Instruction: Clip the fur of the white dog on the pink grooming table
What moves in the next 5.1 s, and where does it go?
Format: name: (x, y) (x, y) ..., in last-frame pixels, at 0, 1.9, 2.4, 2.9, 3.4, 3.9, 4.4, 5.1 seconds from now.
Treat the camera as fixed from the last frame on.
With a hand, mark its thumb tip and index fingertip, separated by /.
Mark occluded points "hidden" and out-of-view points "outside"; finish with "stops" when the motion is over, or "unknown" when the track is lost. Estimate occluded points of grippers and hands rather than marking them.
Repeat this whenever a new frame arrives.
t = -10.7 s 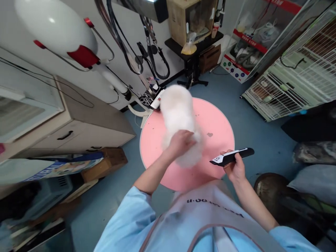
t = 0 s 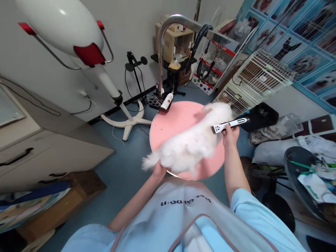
black and white hair clipper: (230, 125) (208, 149) (207, 164) (241, 127) (233, 135) (219, 147) (217, 154) (210, 158)
white fluffy dog: hidden hidden hidden (189, 138) (194, 135) (198, 136) (203, 134) (201, 134)
right hand: (222, 127)/(228, 127) (191, 156)/(200, 147) (186, 171)/(190, 160) (235, 129)/(240, 128) (228, 138)/(228, 134) (217, 148)/(217, 143) (210, 158)/(212, 150) (202, 162)/(208, 153)

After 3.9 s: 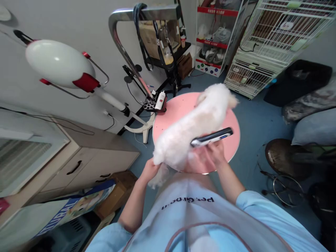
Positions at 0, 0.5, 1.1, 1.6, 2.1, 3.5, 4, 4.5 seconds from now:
black and white hair clipper: (212, 137) (207, 147) (198, 152) (194, 156) (183, 175) (167, 161) (166, 154) (160, 160)
white fluffy dog: (193, 127) (197, 124) (193, 126) (192, 129) (193, 129) (193, 131) (195, 129) (181, 130)
left hand: (163, 159)/(165, 159) (164, 161)/(164, 164) (163, 157)/(164, 159) (165, 157)/(167, 159) (164, 159)/(166, 161) (170, 167)/(167, 170) (170, 170)/(175, 167) (159, 181)/(162, 179)
right hand: (209, 139)/(212, 133) (198, 152)/(204, 142) (189, 158)/(199, 146) (182, 156)/(198, 149) (170, 170)/(180, 168) (160, 158)/(168, 154) (156, 154)/(162, 153) (154, 157)/(162, 154)

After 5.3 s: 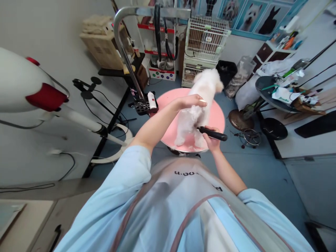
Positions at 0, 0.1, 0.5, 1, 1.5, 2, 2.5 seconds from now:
black and white hair clipper: (212, 134) (205, 137) (201, 137) (196, 134) (215, 117) (204, 116) (214, 82)
white fluffy dog: (200, 98) (198, 98) (197, 98) (197, 98) (199, 101) (194, 95) (189, 96)
left hand: (207, 109)/(201, 109) (207, 108)/(201, 109) (207, 110)/(202, 111) (208, 112)/(200, 112) (180, 136)/(172, 138) (180, 138)/(172, 143) (180, 134)/(173, 146)
right hand: (202, 135)/(208, 132) (199, 136)/(205, 133) (193, 136)/(199, 131) (186, 136)/(190, 131) (207, 120)/(212, 118) (198, 120)/(199, 117) (210, 82)/(211, 87)

